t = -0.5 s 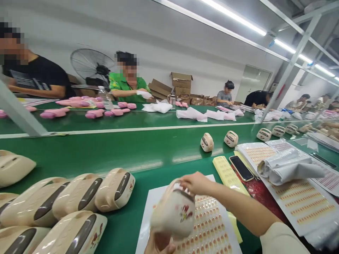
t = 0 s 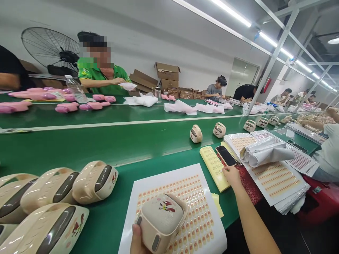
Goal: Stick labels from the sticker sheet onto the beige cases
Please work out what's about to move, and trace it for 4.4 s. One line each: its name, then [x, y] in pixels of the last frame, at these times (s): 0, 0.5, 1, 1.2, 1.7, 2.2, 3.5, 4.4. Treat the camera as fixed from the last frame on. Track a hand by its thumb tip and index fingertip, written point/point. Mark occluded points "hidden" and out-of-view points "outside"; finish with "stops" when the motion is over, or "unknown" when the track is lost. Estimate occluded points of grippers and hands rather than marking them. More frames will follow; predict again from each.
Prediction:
beige case with handle: [158, 207] [162, 222] [170, 212] [171, 212] [172, 209] [154, 218] [167, 243] [162, 246]
right hand: [224, 168]/[222, 170] [221, 167]/[223, 170] [203, 184]/[205, 187] [180, 205]/[184, 206] [183, 201]/[183, 205] [218, 170]/[218, 170] [183, 229]/[187, 242] [177, 247]/[179, 217]

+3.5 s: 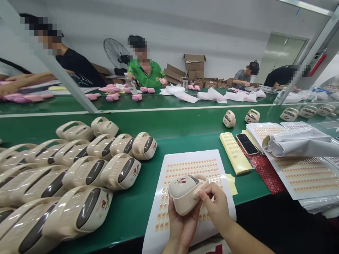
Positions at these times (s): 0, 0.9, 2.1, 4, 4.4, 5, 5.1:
beige case with handle: [186, 193] [184, 194] [198, 204] [209, 123] [212, 120] stops
beige case with handle: [144, 146] [144, 146] [144, 146] [144, 146] [143, 146] [173, 182] [170, 185]
left hand: [170, 195]/[182, 179] [172, 198]/[183, 183] [194, 215]/[198, 194] unknown
right hand: [199, 191]/[202, 201] [194, 202]/[197, 182] [204, 195]/[197, 181] [200, 111]/[202, 109] [145, 139]/[137, 138] [190, 170]/[184, 173] [201, 190]/[195, 185]

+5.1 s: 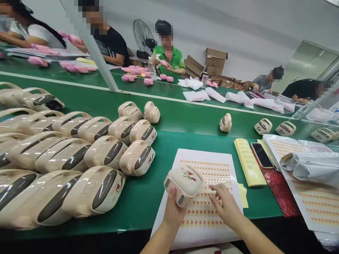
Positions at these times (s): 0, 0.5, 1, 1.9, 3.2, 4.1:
beige case with handle: [184, 183] [177, 194] [192, 195] [195, 195] [200, 214] [201, 223]
left hand: [173, 184]/[181, 173] [168, 201]/[173, 184] [177, 193]/[184, 182] [181, 192]/[192, 185] [198, 239]/[203, 196] outside/[204, 203]
right hand: [212, 196]/[205, 188] [222, 225]/[215, 215] [219, 203]/[220, 209] [212, 198]/[208, 200] [211, 208]/[209, 193] [205, 223]/[204, 184]

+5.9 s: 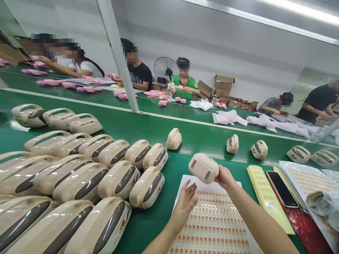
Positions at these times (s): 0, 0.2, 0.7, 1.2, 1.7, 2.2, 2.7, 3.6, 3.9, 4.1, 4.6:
beige case with handle: [204, 168] [209, 216] [208, 231] [211, 231] [222, 231] [224, 235] [202, 221] [176, 214] [175, 215] [174, 224] [185, 232]
left hand: [195, 196]/[193, 181] [199, 218]/[200, 191] [190, 214]/[198, 205] [192, 215]/[199, 206] [212, 213]/[204, 198] [214, 215]/[205, 199] [188, 208]/[193, 195] [155, 213]/[176, 193] [154, 210]/[174, 191] [153, 219]/[173, 199] [164, 230]/[179, 206]
right hand: [212, 166]/[209, 173] [218, 197]/[213, 210] [270, 201]/[270, 204] [270, 201]/[272, 205] [255, 215]/[255, 219] [227, 226]/[226, 229] [277, 191]/[277, 197] [205, 220]/[197, 207] outside outside outside

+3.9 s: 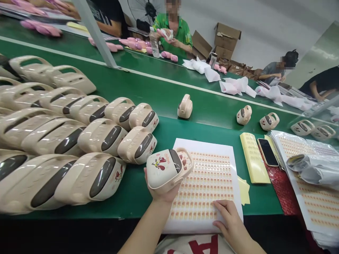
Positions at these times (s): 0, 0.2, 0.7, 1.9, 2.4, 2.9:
beige case with handle: [167, 169] [167, 176] [176, 180] [193, 184] [204, 197] [203, 203]
left hand: [147, 165]/[166, 151] [146, 171]/[165, 157] [157, 180]/[171, 163] [181, 181]/[189, 173] [202, 223]/[200, 179] [203, 231]/[204, 190]
right hand: [218, 219]/[211, 203] [214, 221]/[210, 206] [212, 215]/[213, 219] [219, 174]/[222, 176] [214, 196]/[217, 179] [215, 202]/[216, 187]

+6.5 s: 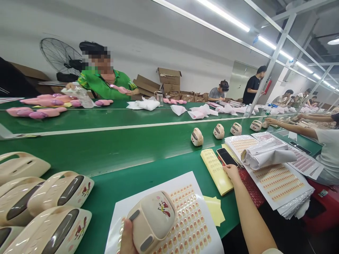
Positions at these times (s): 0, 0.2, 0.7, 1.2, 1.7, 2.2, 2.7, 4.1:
beige case with handle: [151, 220] [153, 217] [160, 216] [162, 215] [160, 216] [160, 212] [153, 233] [90, 133]
left hand: [131, 218]/[147, 203] [141, 208]/[150, 200] [150, 207]/[155, 198] [155, 203]/[154, 197] [156, 202]/[153, 197] [148, 204]/[160, 197] [144, 241]/[158, 209] [116, 133]/[112, 131]
right hand: [222, 164]/[222, 165] [220, 163]/[220, 166] [222, 165]/[223, 166] [211, 168]/[212, 174] [173, 204]/[178, 207] [189, 193]/[189, 193] [168, 192]/[164, 175] [165, 172]/[172, 163]

